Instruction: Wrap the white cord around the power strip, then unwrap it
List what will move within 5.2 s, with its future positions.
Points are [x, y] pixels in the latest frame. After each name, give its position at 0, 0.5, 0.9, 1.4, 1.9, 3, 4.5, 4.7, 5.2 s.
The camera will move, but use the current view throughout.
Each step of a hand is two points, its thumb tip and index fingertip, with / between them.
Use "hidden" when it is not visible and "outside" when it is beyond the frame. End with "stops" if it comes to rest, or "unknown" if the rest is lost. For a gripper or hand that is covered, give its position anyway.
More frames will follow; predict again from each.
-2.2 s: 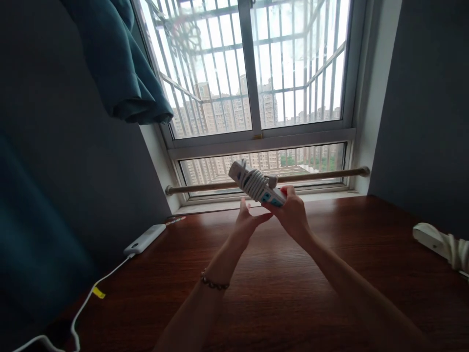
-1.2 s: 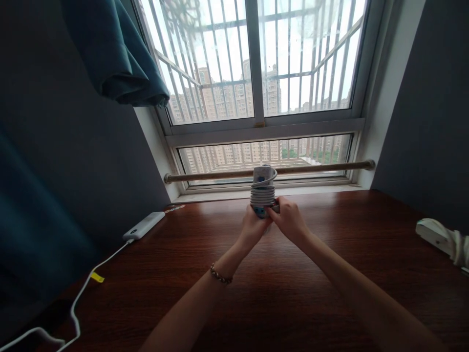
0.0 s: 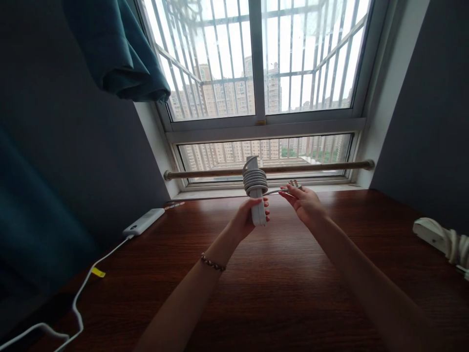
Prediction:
white power strip with blue sockets and cord: [256, 192] [283, 211] [275, 216] [273, 196] [273, 194] [265, 202] [266, 205] [266, 205] [269, 206]
left hand: [262, 196]/[268, 199] [278, 236]/[284, 219] [275, 219]/[274, 220] [274, 218]/[261, 198] [281, 218]/[257, 195] [260, 194]/[265, 201] [263, 197]/[267, 205] [263, 198]/[267, 204] [267, 201]/[269, 203]
right hand: [286, 185]/[290, 186] [289, 186]/[281, 186] [318, 172]/[310, 165] [267, 203]/[294, 174] [269, 199]/[296, 189] [269, 201]/[283, 196] [272, 200]/[271, 198] [272, 199]/[271, 198] [274, 194]/[274, 196]

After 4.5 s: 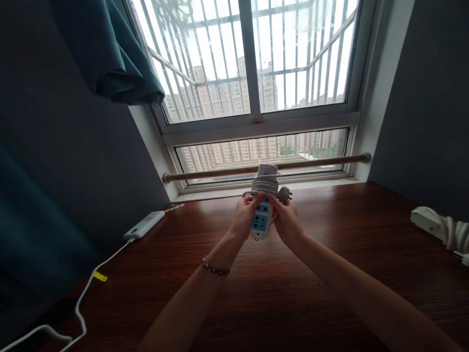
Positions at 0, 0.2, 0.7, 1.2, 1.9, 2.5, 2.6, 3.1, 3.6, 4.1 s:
white power strip with blue sockets and cord: [264, 200] [264, 201] [267, 202] [263, 202] [261, 203] [267, 200] [266, 201] [261, 205] [265, 207] [268, 209]
left hand: [261, 193]/[265, 201] [261, 195]/[265, 200] [265, 197]/[267, 199] [262, 189]/[267, 200] [263, 195]/[264, 193] [268, 199]/[268, 194] [265, 196]/[267, 193] [262, 198]/[266, 196] [266, 197]/[270, 198] [274, 199]/[275, 195]
right hand: [269, 195]/[269, 193] [269, 194]/[269, 194] [271, 189]/[272, 191] [271, 191]/[269, 193] [271, 191]/[269, 189] [268, 193]/[272, 188] [269, 192]/[271, 189] [264, 198]/[264, 193] [269, 193]/[278, 178] [274, 187]/[281, 174]

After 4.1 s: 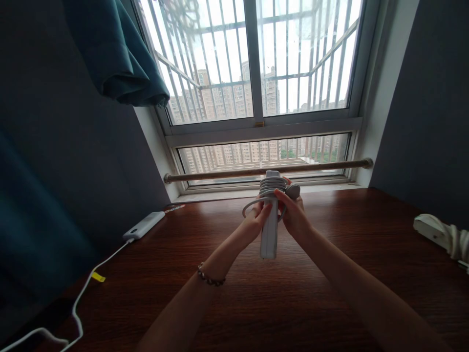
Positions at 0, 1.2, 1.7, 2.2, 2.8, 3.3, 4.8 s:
white power strip with blue sockets and cord: [270, 212] [252, 212] [256, 217] [264, 222] [264, 225] [259, 223] [253, 233]
left hand: [276, 203]/[278, 198] [244, 182]/[268, 195] unknown
right hand: [276, 190]/[283, 177] [274, 198]/[272, 186] [271, 198]/[278, 211] [279, 194]/[283, 208] [283, 194]/[279, 208] [280, 193]/[278, 207] [278, 203]/[270, 192]

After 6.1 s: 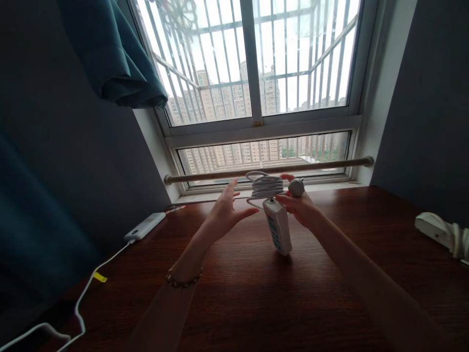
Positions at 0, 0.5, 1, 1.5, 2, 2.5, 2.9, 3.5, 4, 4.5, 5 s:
white power strip with blue sockets and cord: [276, 223] [260, 244] [242, 273] [249, 288] [252, 288] [263, 282] [266, 274] [265, 276] [264, 275] [257, 281] [240, 262]
left hand: [257, 210]/[246, 183] [242, 203]/[233, 195] [242, 199]/[236, 200] [248, 205]/[243, 205] [252, 208]/[247, 201] [258, 219]/[258, 198] [261, 226]/[262, 202] [257, 219]/[257, 196] [264, 200]/[282, 213] [264, 202]/[288, 226] [269, 207]/[279, 233]
right hand: [274, 197]/[279, 178] [264, 223]/[264, 194] unknown

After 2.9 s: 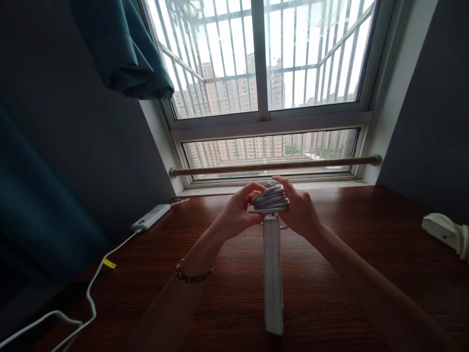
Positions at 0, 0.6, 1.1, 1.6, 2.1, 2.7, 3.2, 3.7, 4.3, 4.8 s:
white power strip with blue sockets and cord: [273, 266] [272, 268] [270, 268] [263, 272] [246, 254] [218, 223] [220, 209] [229, 212] stops
left hand: [268, 219]/[269, 197] [265, 213]/[265, 190] [272, 194]/[287, 208] [271, 197]/[294, 221] [275, 202]/[285, 228] [237, 219]/[236, 214] unknown
right hand: [279, 204]/[274, 179] [282, 185]/[272, 177] [285, 184]/[283, 180] [287, 186]/[280, 187] [318, 164]/[318, 165] [299, 183]/[299, 179] [299, 200]/[299, 196] [302, 208]/[302, 206] [302, 215]/[295, 211] [300, 215]/[293, 211]

